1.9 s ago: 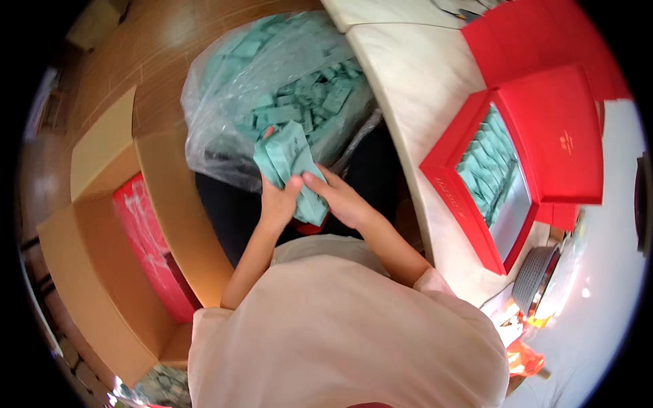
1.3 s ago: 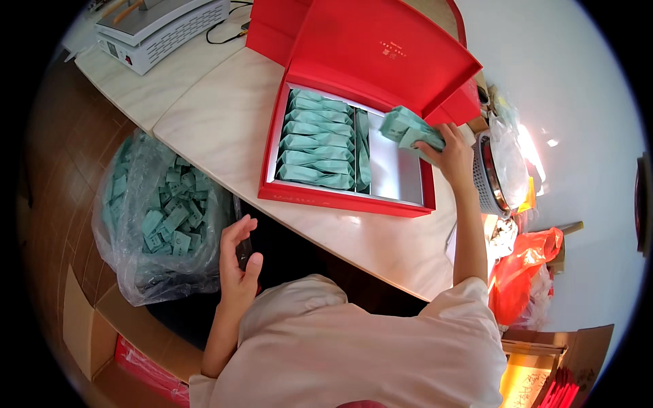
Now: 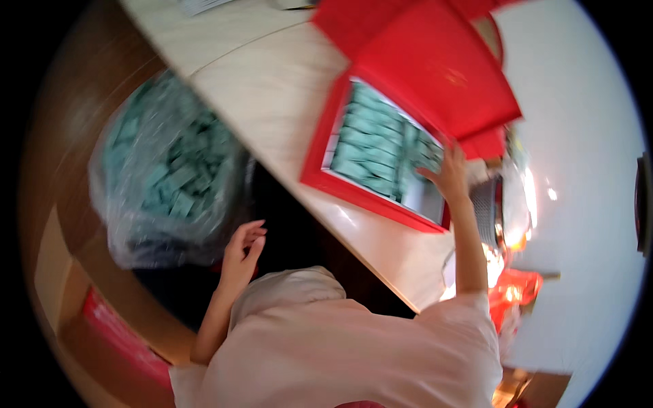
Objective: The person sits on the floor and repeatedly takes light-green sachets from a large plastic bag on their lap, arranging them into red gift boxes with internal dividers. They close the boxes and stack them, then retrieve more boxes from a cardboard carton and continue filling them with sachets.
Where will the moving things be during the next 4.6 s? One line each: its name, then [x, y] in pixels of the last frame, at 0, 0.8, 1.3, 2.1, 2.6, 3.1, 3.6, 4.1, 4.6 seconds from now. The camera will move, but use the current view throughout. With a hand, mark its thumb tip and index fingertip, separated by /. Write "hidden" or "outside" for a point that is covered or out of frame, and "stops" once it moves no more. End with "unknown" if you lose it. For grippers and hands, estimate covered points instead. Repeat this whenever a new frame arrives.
bunch of light-green sachets: hidden hidden [189, 216] [158, 229] [156, 232] [168, 233] [173, 227] [172, 226] [193, 223]
left hand: [262, 239]/[262, 224] [182, 225]/[182, 219] [196, 225]/[173, 203] [154, 224]/[157, 220] [149, 234]/[160, 213] [164, 226]/[169, 221] [173, 216]/[173, 216] [172, 216]/[173, 214] [200, 231]/[185, 213]
right hand: [422, 169]/[445, 135] [203, 185]/[191, 164] [186, 221]/[181, 206] [196, 187]/[192, 185] [195, 202]/[198, 191] [198, 200]/[186, 192] [199, 186]/[208, 171] [196, 199]/[197, 186] [193, 224]/[194, 222]

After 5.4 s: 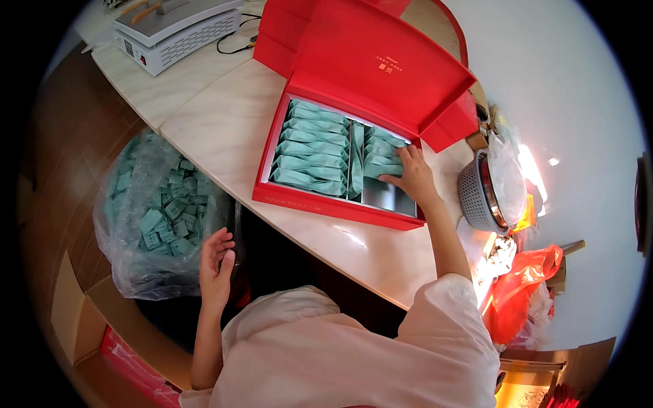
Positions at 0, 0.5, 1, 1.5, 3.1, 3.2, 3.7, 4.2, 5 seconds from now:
left hand: [231, 252]/[224, 230] [228, 252]/[227, 237] [193, 257]/[193, 249] [176, 269]/[175, 262] [158, 263]/[169, 260] [155, 266]/[167, 260] [166, 264]/[171, 259] [175, 270]/[165, 275] [139, 286]/[152, 261]
right hand: [382, 180]/[397, 152] [381, 190]/[397, 137] [224, 235]/[212, 230] [188, 176]/[194, 146] [194, 251]/[182, 229] [196, 242]/[191, 219] [206, 207]/[209, 199] [197, 217]/[206, 200] [175, 259]/[177, 236]

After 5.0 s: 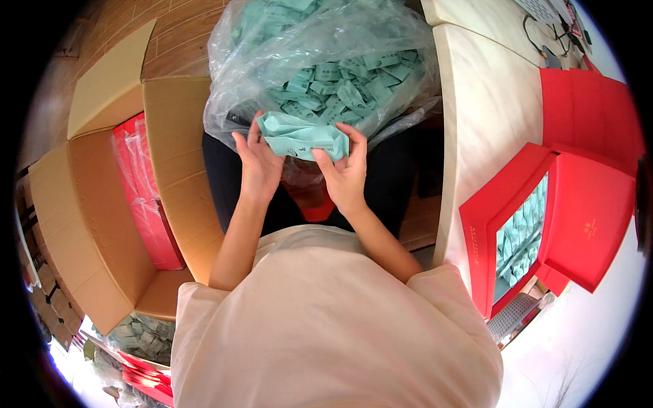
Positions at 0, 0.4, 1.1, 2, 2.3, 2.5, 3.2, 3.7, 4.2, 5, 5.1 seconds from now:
bunch of light-green sachets: [302, 138] [273, 149] [278, 191] [291, 196] [296, 192] [297, 175] [274, 166] [286, 167] [290, 158] [267, 160] [255, 152]
left hand: [234, 131]/[270, 111] [245, 141]/[276, 132] [273, 169]/[297, 168] [293, 191]/[293, 169] [293, 171]/[300, 166] [292, 156]/[304, 153] [252, 144]/[285, 141] [279, 159]/[284, 140] [246, 143]/[282, 124] [219, 156]/[262, 140] [208, 165]/[250, 138]
right hand: [315, 151]/[337, 126] [285, 184]/[299, 154] [282, 149]/[278, 131] [332, 129]/[336, 116] [334, 171]/[324, 145] [311, 181]/[302, 163] [345, 138]/[335, 131] [307, 168]/[306, 152] [303, 204]/[339, 174] [314, 219]/[319, 210] [315, 222]/[324, 214]

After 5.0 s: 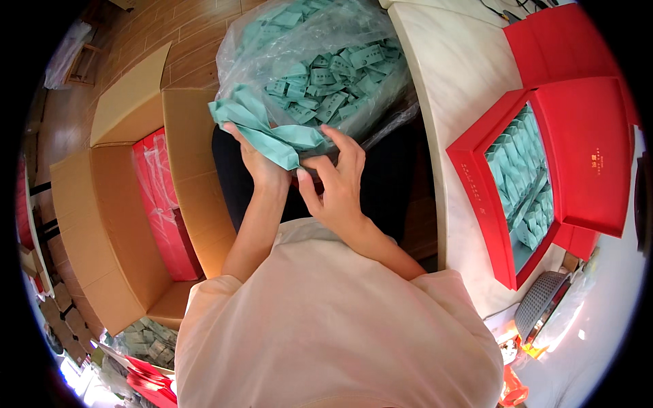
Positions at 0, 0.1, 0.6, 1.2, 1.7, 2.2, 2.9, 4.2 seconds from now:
bunch of light-green sachets: [263, 130] [254, 126] [247, 134] [535, 245] [525, 239] [524, 240] [521, 247] [521, 247]
left hand: [224, 129]/[260, 118] [214, 131]/[249, 114] [207, 151]/[231, 120] [473, 218]/[486, 183] [445, 180]/[451, 167] [432, 175]/[437, 170] [418, 169]/[421, 169] [299, 109]/[286, 99]
right hand: [304, 170]/[307, 161] [304, 172]/[312, 165] [301, 169]/[309, 170] [505, 274]/[531, 258] [520, 251]/[537, 240] [509, 250]/[540, 227] [529, 268]/[537, 248] [311, 112]/[312, 87]

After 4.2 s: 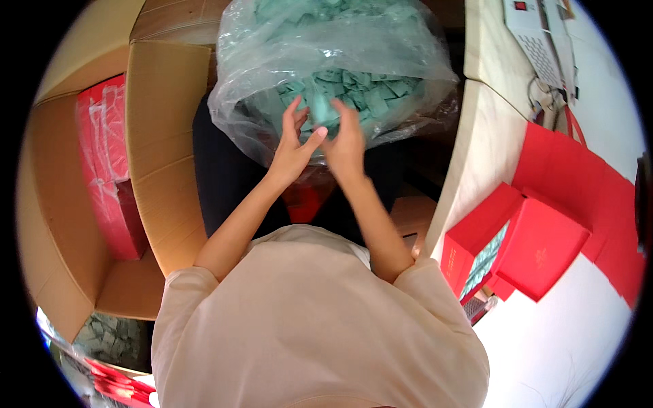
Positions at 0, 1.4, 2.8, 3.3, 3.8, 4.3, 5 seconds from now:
small bunch of light-green sachets: [319, 106] [407, 287] [451, 285] stops
left hand: [314, 127]/[298, 102] [401, 310]/[422, 277] [463, 281]/[472, 280] [464, 283]/[469, 280] [471, 268]/[472, 269] [494, 243]/[495, 244] [487, 259]/[497, 258]
right hand: [322, 128]/[335, 102] [422, 311]/[456, 307] [448, 298]/[460, 292] [450, 307]/[457, 299] [463, 280]/[477, 273] [484, 269]/[488, 265] [481, 289]/[487, 287]

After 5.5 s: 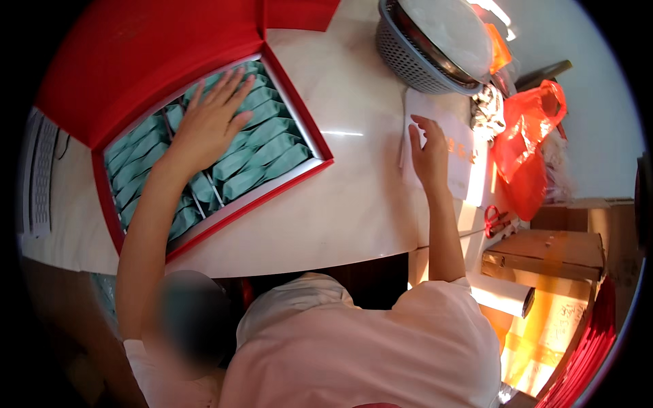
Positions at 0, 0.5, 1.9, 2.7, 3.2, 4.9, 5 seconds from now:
red gift box with hinged lid: [204, 138] [204, 138] [204, 138] [204, 138] [204, 138] [180, 182] [180, 184]
translucent sheet with gold lettering: [447, 147] [447, 147] [447, 167] [131, 277] [147, 206] hidden hidden
right hand: [409, 124]/[413, 116] [270, 76]/[276, 70] [384, 168]/[412, 153] [170, 225]/[174, 167] [247, 154]/[246, 121] [302, 117]/[293, 107] [303, 114]/[289, 107]

